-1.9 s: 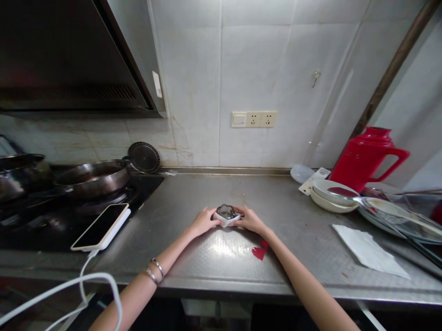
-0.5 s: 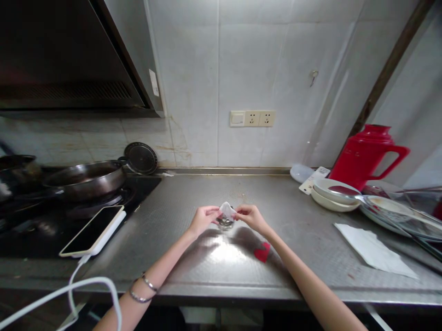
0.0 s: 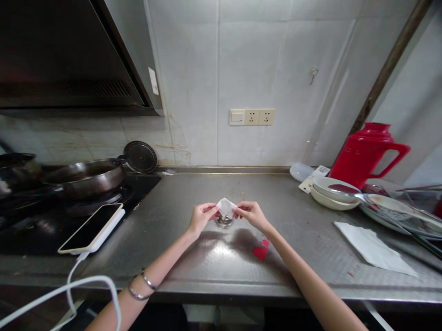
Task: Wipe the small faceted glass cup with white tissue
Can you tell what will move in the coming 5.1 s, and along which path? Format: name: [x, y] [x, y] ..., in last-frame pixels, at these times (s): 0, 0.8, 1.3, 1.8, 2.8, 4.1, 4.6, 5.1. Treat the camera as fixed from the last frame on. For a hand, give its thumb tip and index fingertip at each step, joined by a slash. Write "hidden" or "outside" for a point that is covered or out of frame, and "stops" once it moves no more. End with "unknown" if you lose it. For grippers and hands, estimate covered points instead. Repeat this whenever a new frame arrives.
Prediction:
left hand: [220, 207]/[220, 207] [219, 206]/[217, 199] [223, 205]/[225, 203] [227, 195]/[228, 194] [228, 224]/[224, 197] [228, 227]/[225, 209] stops
right hand: [232, 209]/[233, 214] [228, 209]/[228, 214] [227, 208]/[230, 213] [233, 201]/[233, 203] [231, 206]/[228, 208] [233, 216]/[228, 214] [231, 220]/[226, 220] [235, 217]/[230, 220]

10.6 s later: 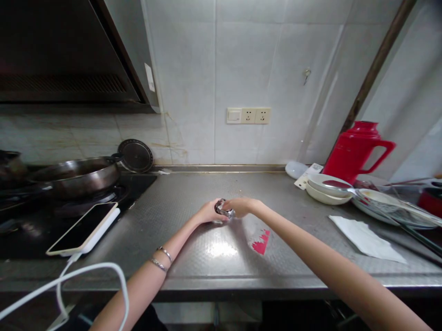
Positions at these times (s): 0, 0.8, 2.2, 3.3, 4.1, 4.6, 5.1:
small faceted glass cup: [224, 210] [222, 209] [227, 198] [222, 199] [227, 205] [224, 195] [224, 194]
small folded white tissue: [224, 208] [223, 207] [226, 200] [225, 198] [230, 206] [225, 198] [222, 200]
left hand: [227, 221]/[225, 204] [228, 220]/[225, 203] [227, 209]/[225, 188] [219, 187]/[229, 196] [224, 188]/[234, 198] [220, 185]/[227, 189] [217, 186]/[227, 185]
right hand: [235, 216]/[222, 216] [232, 214]/[222, 212] [242, 212]/[227, 205] [237, 204]/[227, 203] [239, 210]/[236, 211] [236, 206]/[227, 202] [230, 206]/[222, 203]

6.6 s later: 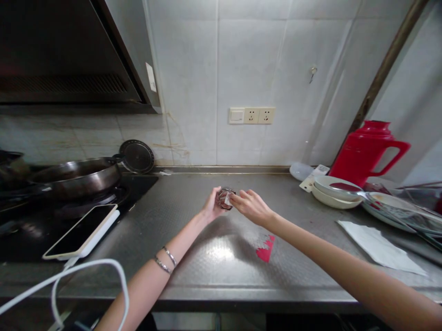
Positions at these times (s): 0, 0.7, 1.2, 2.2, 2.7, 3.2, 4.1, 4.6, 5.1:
small folded white tissue: [228, 200] [229, 203] [223, 204] [222, 204] [228, 204] [225, 204] [227, 200] [226, 210] [226, 199]
right hand: [238, 205]/[231, 204] [239, 210]/[231, 208] [230, 214]/[222, 207] [227, 213]/[221, 206] [237, 209]/[234, 210] [230, 214]/[223, 207] [236, 206]/[232, 207] [223, 212]/[219, 214] [222, 201]/[225, 206]

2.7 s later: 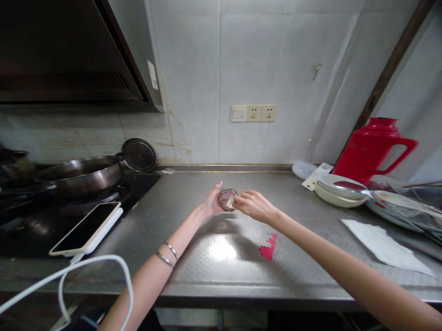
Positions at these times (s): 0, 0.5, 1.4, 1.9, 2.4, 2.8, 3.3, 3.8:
small faceted glass cup: [228, 200] [230, 198] [226, 197] [226, 196] [226, 201] [226, 199] [230, 209] [230, 205]
small folded white tissue: [230, 202] [227, 202] [229, 198] [228, 208] [228, 198] [246, 181] [226, 198] [231, 195]
left hand: [222, 183]/[232, 192] [224, 188]/[230, 192] [223, 187]/[229, 190] [221, 186]/[229, 191] [223, 188]/[230, 196] [220, 189]/[232, 195] [227, 192]/[241, 211] [223, 190]/[238, 203]
right hand: [239, 207]/[236, 208] [232, 212]/[225, 205] [238, 204]/[234, 205] [225, 210]/[221, 212] [224, 199]/[227, 204] [245, 184]/[242, 184] [232, 199]/[220, 200] [242, 197]/[227, 196]

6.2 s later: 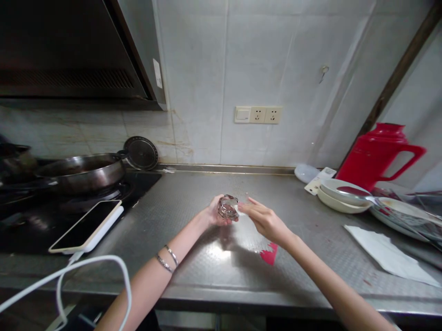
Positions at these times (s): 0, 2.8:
small folded white tissue: [238, 208] [227, 202]
right hand: [252, 213]/[237, 207] [236, 204]/[222, 202]

